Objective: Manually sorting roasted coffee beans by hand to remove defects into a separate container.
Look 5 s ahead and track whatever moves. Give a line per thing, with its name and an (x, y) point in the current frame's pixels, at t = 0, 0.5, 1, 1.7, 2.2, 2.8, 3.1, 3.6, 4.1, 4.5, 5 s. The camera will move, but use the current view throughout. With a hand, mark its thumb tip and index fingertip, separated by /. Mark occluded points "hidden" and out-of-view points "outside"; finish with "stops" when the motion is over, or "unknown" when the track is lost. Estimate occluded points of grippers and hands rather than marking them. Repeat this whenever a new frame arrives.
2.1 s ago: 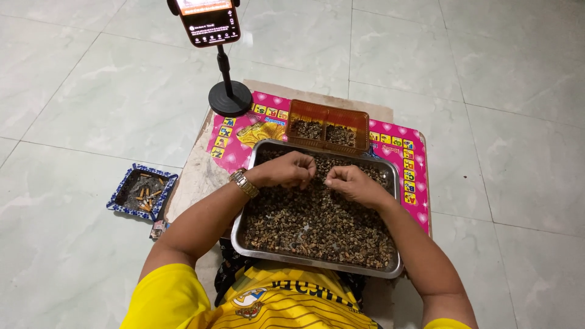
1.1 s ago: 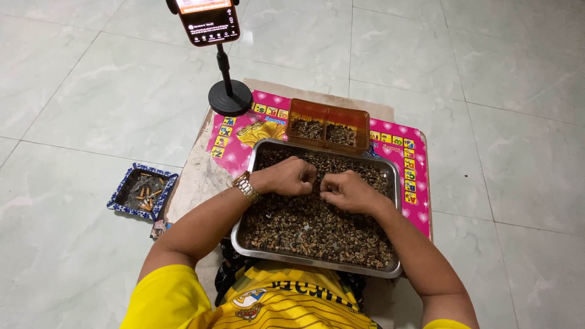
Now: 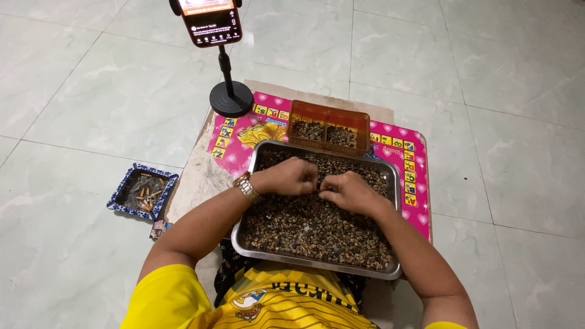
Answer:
left hand: (312, 187)/(312, 189) (308, 196)/(310, 190) (317, 187)/(308, 195) (305, 185)/(312, 185) (307, 191)/(306, 190) (310, 192)/(305, 192) (312, 193)/(311, 190) (312, 188)/(302, 192) (306, 181)/(318, 173) (321, 184)/(322, 187) (338, 110)/(334, 117)
right hand: (322, 196)/(326, 194) (321, 194)/(323, 192) (323, 199)/(317, 191) (341, 180)/(337, 178) (322, 195)/(319, 189) (321, 192)/(322, 193) (322, 187)/(325, 192) (325, 180)/(330, 190) (321, 199)/(321, 191) (325, 196)/(326, 196) (321, 193)/(323, 194)

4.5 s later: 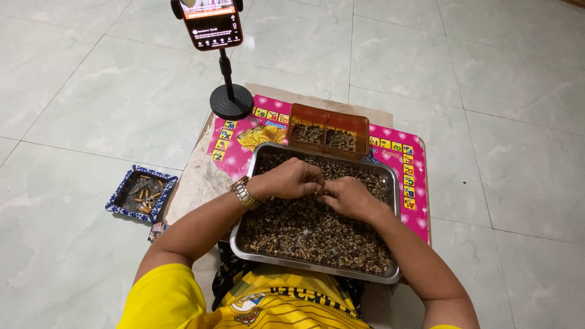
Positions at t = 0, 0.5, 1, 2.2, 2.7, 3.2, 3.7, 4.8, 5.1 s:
left hand: (321, 185)/(321, 188) (337, 111)/(333, 119) (306, 196)/(306, 178) (307, 186)/(311, 184) (307, 192)/(309, 189) (316, 176)/(308, 182) (315, 165)/(308, 159) (309, 195)/(311, 192) (308, 177)/(307, 179)
right hand: (324, 197)/(326, 197) (320, 194)/(322, 195) (319, 188)/(319, 179) (330, 155)/(329, 149) (320, 193)/(322, 190) (328, 188)/(323, 187) (326, 196)/(321, 194) (336, 173)/(334, 179) (318, 206)/(315, 201)

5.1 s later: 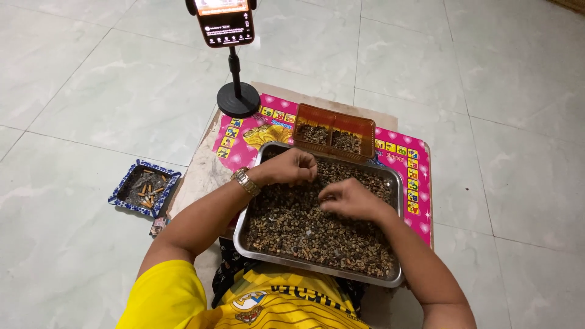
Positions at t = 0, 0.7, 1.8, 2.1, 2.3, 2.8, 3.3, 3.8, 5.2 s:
left hand: (313, 177)/(311, 179) (310, 200)/(311, 197) (309, 195)/(309, 194) (314, 185)/(314, 185) (317, 178)/(318, 177) (320, 179)/(302, 187) (309, 199)/(308, 198) (317, 173)/(309, 182) (314, 199)/(313, 197)
right hand: (322, 207)/(319, 201) (327, 193)/(327, 194) (326, 205)/(324, 200) (322, 200)/(323, 200) (325, 199)/(326, 200) (336, 182)/(330, 182) (325, 207)/(324, 204) (330, 188)/(335, 193) (324, 204)/(323, 203)

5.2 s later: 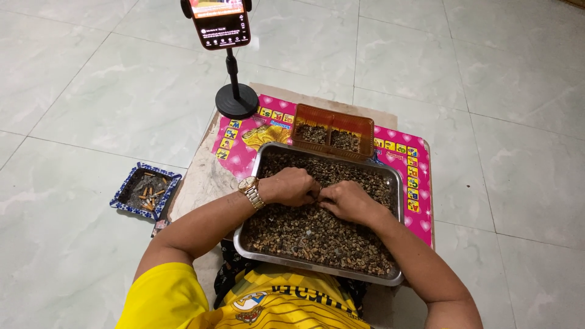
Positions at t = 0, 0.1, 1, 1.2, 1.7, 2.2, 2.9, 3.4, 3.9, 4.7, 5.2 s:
left hand: (313, 199)/(312, 196) (313, 200)/(312, 197) (315, 195)/(313, 191) (310, 204)/(306, 197) (317, 177)/(315, 182) (316, 188)/(311, 190) (310, 207)/(310, 198) (311, 193)/(311, 192) (314, 184)/(306, 186) (310, 200)/(308, 197) (319, 190)/(316, 192)
right hand: (324, 203)/(322, 202) (323, 203)/(322, 202) (326, 191)/(327, 193) (326, 189)/(328, 192) (332, 176)/(337, 189) (324, 198)/(324, 195) (323, 209)/(324, 202) (321, 207)/(320, 201) (324, 207)/(321, 203) (330, 190)/(329, 191) (340, 187)/(335, 186)

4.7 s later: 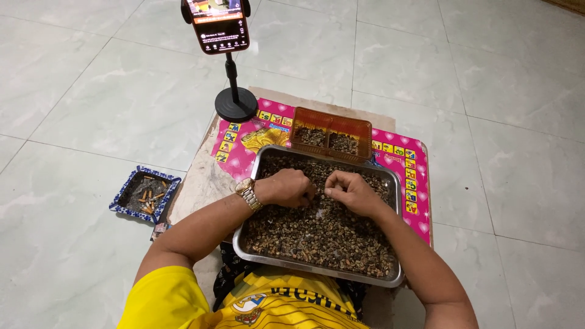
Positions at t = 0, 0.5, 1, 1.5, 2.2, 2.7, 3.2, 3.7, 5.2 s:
left hand: (309, 202)/(307, 199) (318, 191)/(315, 193) (309, 178)/(307, 179) (308, 204)/(309, 200) (317, 191)/(316, 194) (322, 188)/(320, 190) (307, 197)/(306, 194) (313, 185)/(313, 191) (313, 214)/(312, 208)
right hand: (328, 191)/(328, 192) (339, 188)/(333, 188) (325, 209)/(320, 203) (323, 201)/(326, 201) (334, 182)/(337, 187) (323, 191)/(326, 201) (321, 204)/(320, 197) (329, 192)/(329, 195) (322, 211)/(318, 207)

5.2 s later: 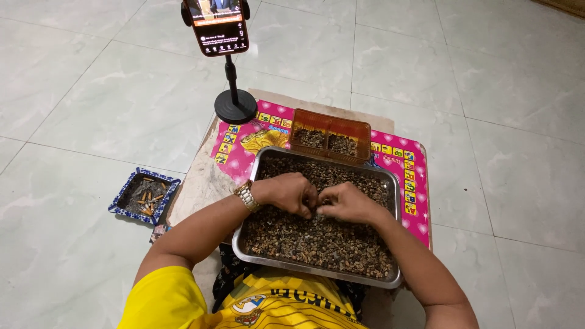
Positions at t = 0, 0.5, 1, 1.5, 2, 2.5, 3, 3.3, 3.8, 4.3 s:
left hand: (313, 215)/(312, 209) (309, 200)/(310, 197) (314, 192)/(311, 192) (313, 194)/(309, 191) (314, 194)/(311, 192) (312, 176)/(307, 187) (309, 208)/(306, 202) (307, 203)/(306, 201) (319, 185)/(309, 193) (314, 197)/(305, 201)
right hand: (322, 212)/(318, 208) (322, 203)/(320, 200) (324, 192)/(326, 195) (330, 186)/(336, 193) (330, 197)/(320, 199) (322, 204)/(319, 204) (325, 206)/(322, 204) (320, 204)/(322, 204) (324, 201)/(323, 201) (320, 209)/(318, 206)

